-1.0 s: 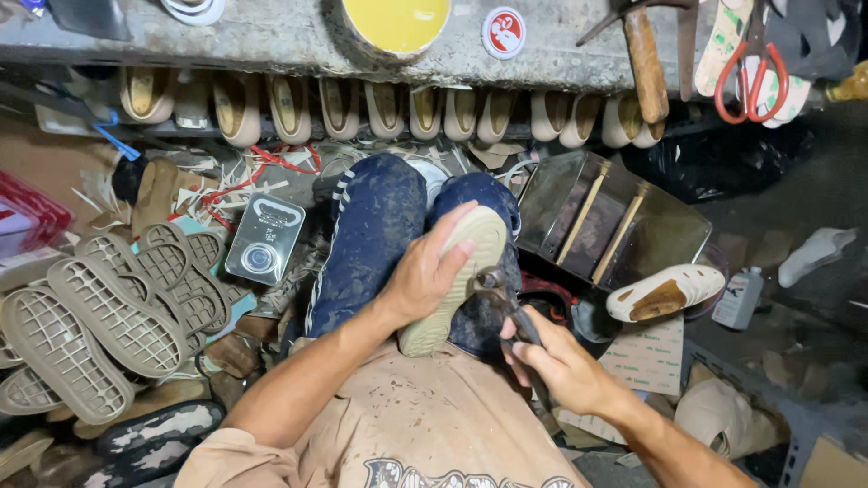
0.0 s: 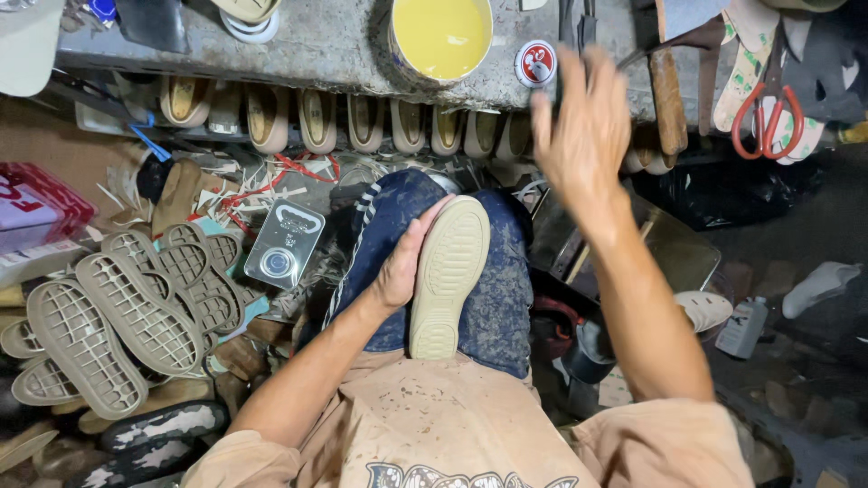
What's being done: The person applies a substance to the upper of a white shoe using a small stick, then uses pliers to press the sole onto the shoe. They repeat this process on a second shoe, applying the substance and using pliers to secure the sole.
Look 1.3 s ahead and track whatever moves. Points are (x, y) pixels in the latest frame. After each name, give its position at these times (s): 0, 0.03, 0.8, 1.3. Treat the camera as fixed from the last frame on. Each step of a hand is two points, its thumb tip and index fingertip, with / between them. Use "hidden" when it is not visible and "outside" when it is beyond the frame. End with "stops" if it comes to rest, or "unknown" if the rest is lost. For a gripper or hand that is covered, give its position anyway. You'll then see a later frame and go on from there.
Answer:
beige rubber sole: (448, 275) (447, 276) (504, 341) hidden
white shoe upper on a last: (442, 278) (442, 279) (456, 357) (416, 402)
left hand: (415, 222)/(452, 198) (411, 223)/(452, 197) (466, 391)/(452, 329) (416, 475)/(415, 388)
right hand: (537, 99)/(563, 61) (529, 125)/(551, 84) (479, 353)/(524, 274) (471, 385)/(418, 348)

